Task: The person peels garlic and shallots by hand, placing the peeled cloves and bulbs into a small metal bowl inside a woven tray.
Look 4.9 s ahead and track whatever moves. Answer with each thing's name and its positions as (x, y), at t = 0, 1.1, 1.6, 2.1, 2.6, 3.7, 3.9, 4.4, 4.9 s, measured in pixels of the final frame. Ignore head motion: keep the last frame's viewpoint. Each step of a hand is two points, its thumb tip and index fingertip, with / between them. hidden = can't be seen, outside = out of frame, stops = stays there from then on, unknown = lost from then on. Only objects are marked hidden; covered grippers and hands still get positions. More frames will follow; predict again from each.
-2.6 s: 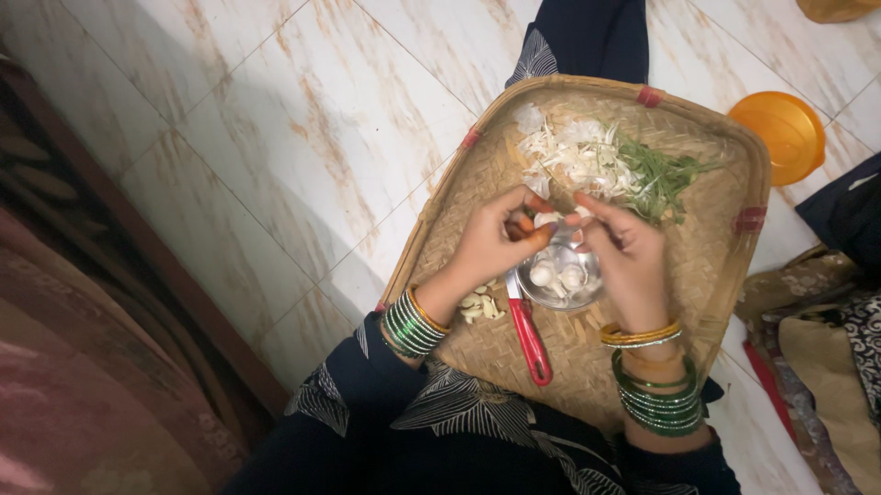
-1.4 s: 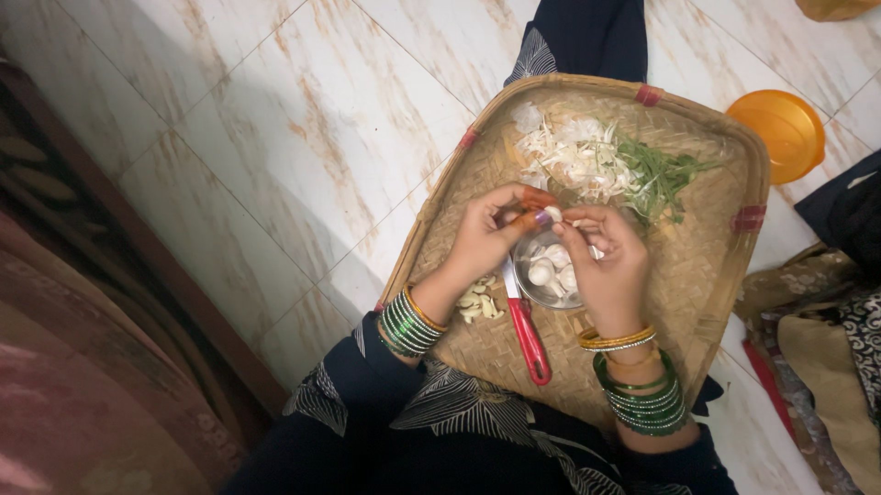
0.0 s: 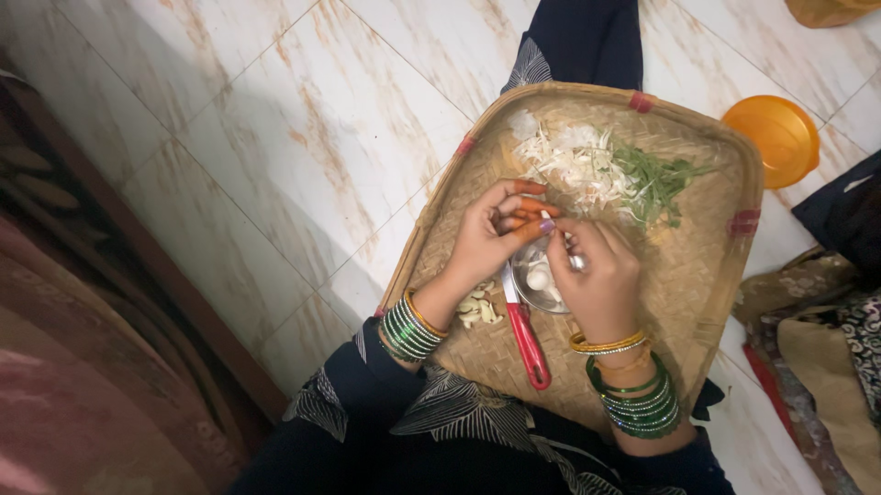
left hand: (544, 226)/(543, 192) (538, 230)/(541, 203) (537, 229)/(539, 199) (536, 219)/(535, 215) (535, 215)/(532, 217) (539, 229)/(548, 212) (542, 228)/(548, 207) (536, 224)/(535, 205) (537, 224)/(536, 188)
right hand: (558, 234)/(561, 227) (589, 216)/(587, 203) (562, 227)/(561, 219) (558, 231)/(560, 222) (558, 231)/(562, 223) (563, 236)/(567, 231) (563, 235)/(567, 230) (557, 239)/(557, 229) (557, 237)/(557, 228)

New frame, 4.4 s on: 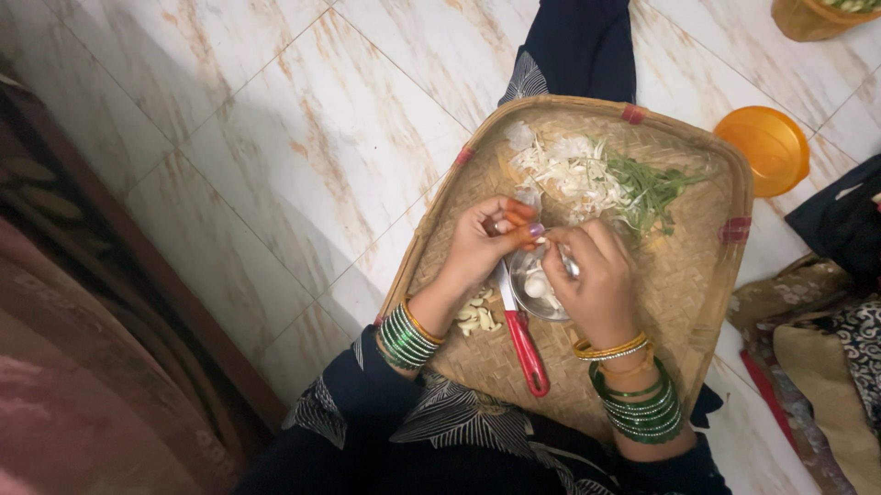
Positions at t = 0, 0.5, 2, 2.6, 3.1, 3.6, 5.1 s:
left hand: (533, 231)/(533, 212) (534, 231)/(533, 195) (537, 236)/(540, 210) (532, 230)/(532, 196) (526, 232)/(522, 194) stops
right hand: (553, 246)/(553, 236) (553, 244)/(553, 235) (626, 211)/(631, 205) (628, 211)/(629, 210) (535, 245)/(539, 219) stops

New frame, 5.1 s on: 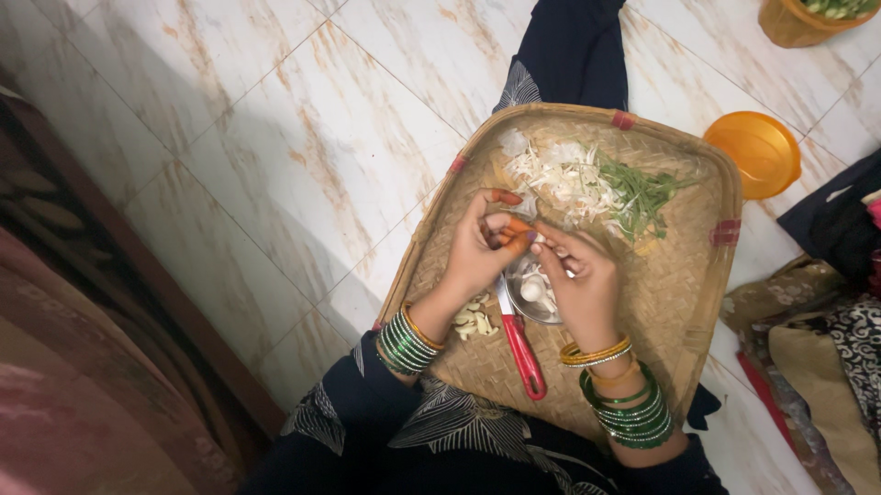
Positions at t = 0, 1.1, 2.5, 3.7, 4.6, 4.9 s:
left hand: (528, 237)/(517, 201) (527, 234)/(506, 202) (538, 236)/(545, 223) (528, 234)/(532, 222) (532, 249)/(540, 240) (534, 251)/(542, 240)
right hand: (537, 249)/(539, 224) (541, 247)/(541, 223) (551, 240)/(556, 225) (547, 246)/(549, 234) (553, 265)/(552, 260) (551, 263)/(557, 265)

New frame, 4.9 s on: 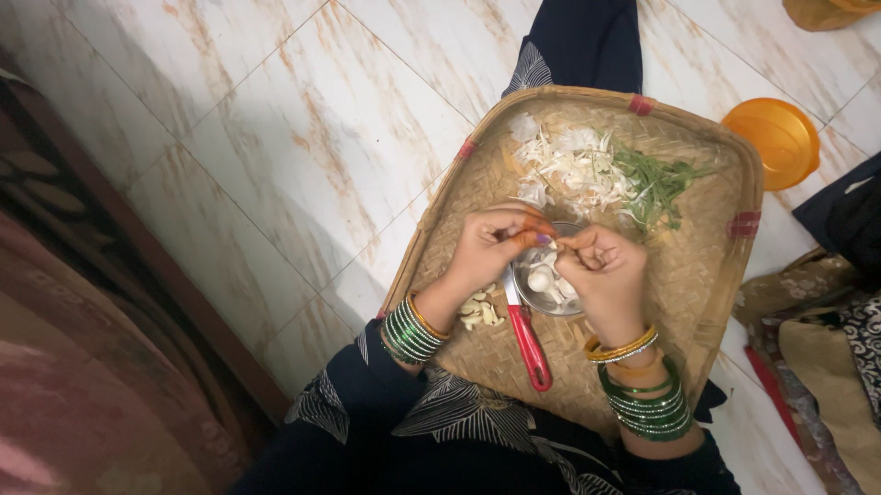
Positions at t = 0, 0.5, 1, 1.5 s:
small white garlic clove: (551, 242) (546, 222) stops
left hand: (540, 240)/(549, 229) (539, 221)/(546, 204) stops
right hand: (557, 253)/(564, 254) (554, 239)/(556, 229) (563, 238)/(566, 229) (613, 214)/(620, 212)

